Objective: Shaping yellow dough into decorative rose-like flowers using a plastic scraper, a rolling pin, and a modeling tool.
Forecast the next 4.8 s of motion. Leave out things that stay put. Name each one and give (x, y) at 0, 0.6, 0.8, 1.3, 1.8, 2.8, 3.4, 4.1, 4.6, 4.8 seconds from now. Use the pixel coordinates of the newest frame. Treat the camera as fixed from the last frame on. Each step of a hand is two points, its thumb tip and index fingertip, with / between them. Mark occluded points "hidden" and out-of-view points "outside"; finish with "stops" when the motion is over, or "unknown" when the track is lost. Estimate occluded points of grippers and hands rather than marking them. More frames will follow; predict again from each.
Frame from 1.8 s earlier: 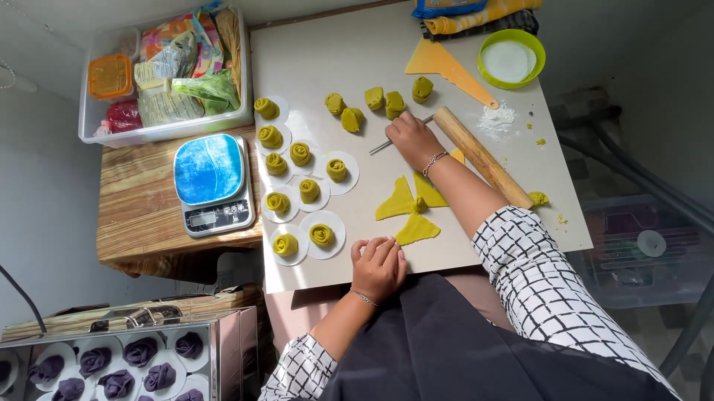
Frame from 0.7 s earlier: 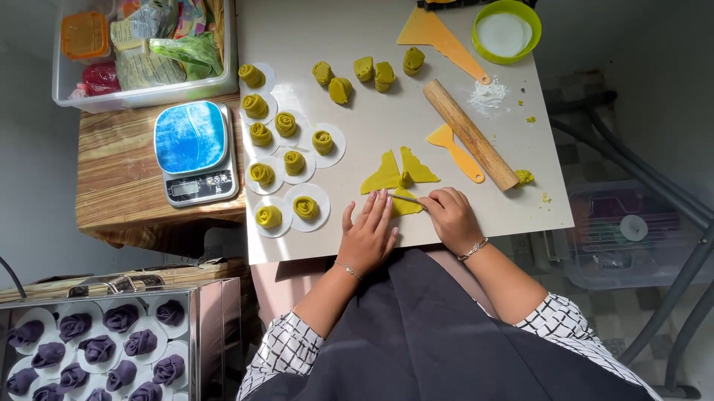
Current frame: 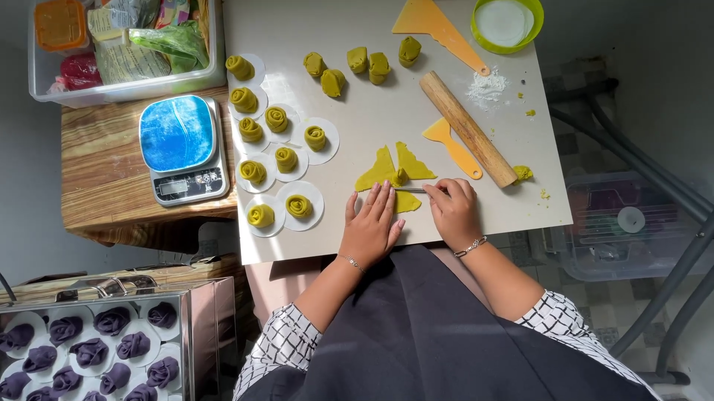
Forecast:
left hand: (403, 223)/(396, 192) (403, 223)/(395, 191) (402, 224)/(395, 193) (401, 224)/(395, 197) (399, 223)/(396, 200) (403, 226)/(398, 197) (398, 225)/(397, 203) (396, 225)/(396, 208) (406, 228)/(401, 200) (411, 230)/(401, 199)
right hand: (435, 193)/(426, 190) (434, 196)/(421, 190) (435, 196)/(421, 191) (431, 195)/(421, 196) (430, 196)/(422, 198) (430, 198)/(418, 198) (431, 199)/(420, 204) (440, 204)/(426, 209) (449, 202)/(429, 201) (446, 201)/(429, 202)

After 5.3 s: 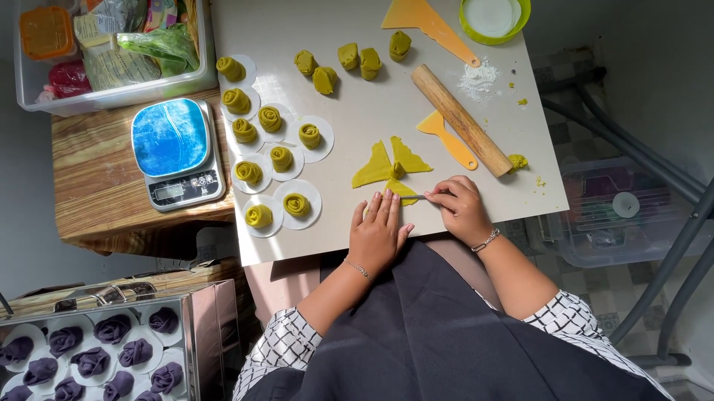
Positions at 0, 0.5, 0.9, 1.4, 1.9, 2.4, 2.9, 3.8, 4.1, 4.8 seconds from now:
thin metal modeling rod: (421, 197) (421, 200) (421, 203) (421, 202) (420, 203) (418, 203) (413, 203) (411, 205) stops
left hand: (412, 227)/(397, 196) (410, 228)/(397, 201) (409, 232)/(397, 205) (407, 225)/(399, 199) (418, 241)/(401, 206) (381, 219)/(370, 193) (377, 216)/(375, 196) (374, 221)/(375, 205) stops
right hand: (437, 194)/(428, 201) (437, 198)/(430, 206) (439, 201)/(431, 209) (444, 202)/(431, 206) (444, 203)/(430, 207) (443, 202)/(430, 203) (434, 205)/(417, 205) (435, 205)/(425, 209) (437, 206)/(424, 211) (436, 211)/(422, 212)

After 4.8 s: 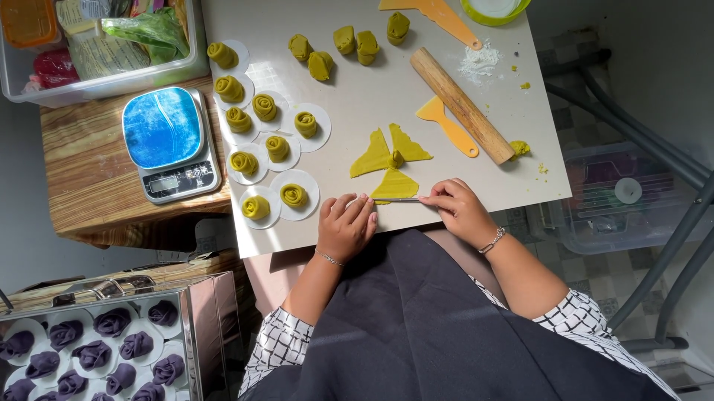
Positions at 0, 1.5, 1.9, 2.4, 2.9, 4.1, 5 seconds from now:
thin metal modeling rod: (408, 200) (406, 205) (406, 206) (406, 187) (376, 138) (390, 149) (388, 152)
left hand: (374, 214)/(373, 202) (375, 216)/(375, 206) (375, 219)/(375, 210) (366, 212)/(366, 190) (363, 206)/(350, 181) (417, 200)/(395, 170) (427, 193)/(394, 161)
right hand: (436, 201)/(422, 203) (440, 205)/(423, 206) (441, 205)/(424, 204) (449, 188)/(426, 181) (417, 117)/(396, 123) (408, 132)/(404, 141) (404, 130)/(399, 131)

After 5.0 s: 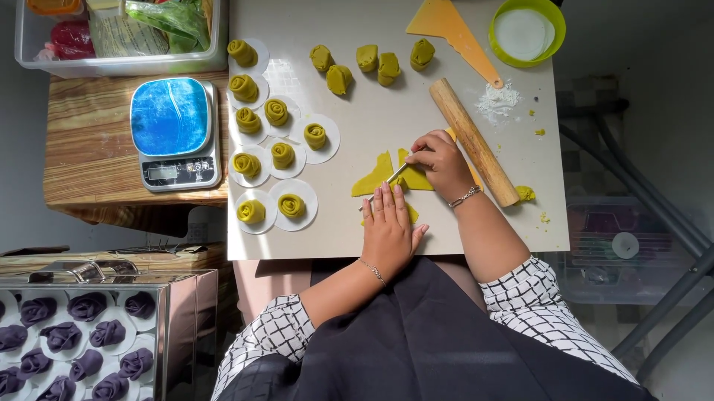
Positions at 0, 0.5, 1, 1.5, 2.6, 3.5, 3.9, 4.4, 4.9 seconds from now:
thin metal modeling rod: (393, 178) (391, 176) (390, 182) (385, 181) (384, 179) (380, 175) (378, 172) (385, 173) (388, 180)
left hand: (426, 226)/(398, 189) (431, 223)/(396, 184) (427, 236)/(397, 197) (425, 231)/(394, 195) (424, 222)/(388, 187) (421, 212)/(381, 181) (416, 202)/(374, 174) (418, 218)/(382, 190) (423, 226)/(392, 195)

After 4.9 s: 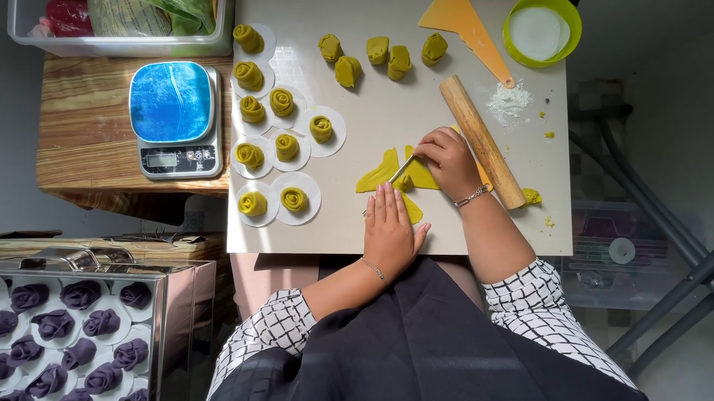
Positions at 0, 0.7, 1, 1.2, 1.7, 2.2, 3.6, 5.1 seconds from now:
right hand: (419, 154)/(413, 153) (425, 162)/(405, 152) (422, 160)/(401, 150) (423, 158)/(400, 148) (427, 159)/(401, 150) (424, 162)/(398, 152) (423, 158)/(403, 153) (425, 157)/(410, 155)

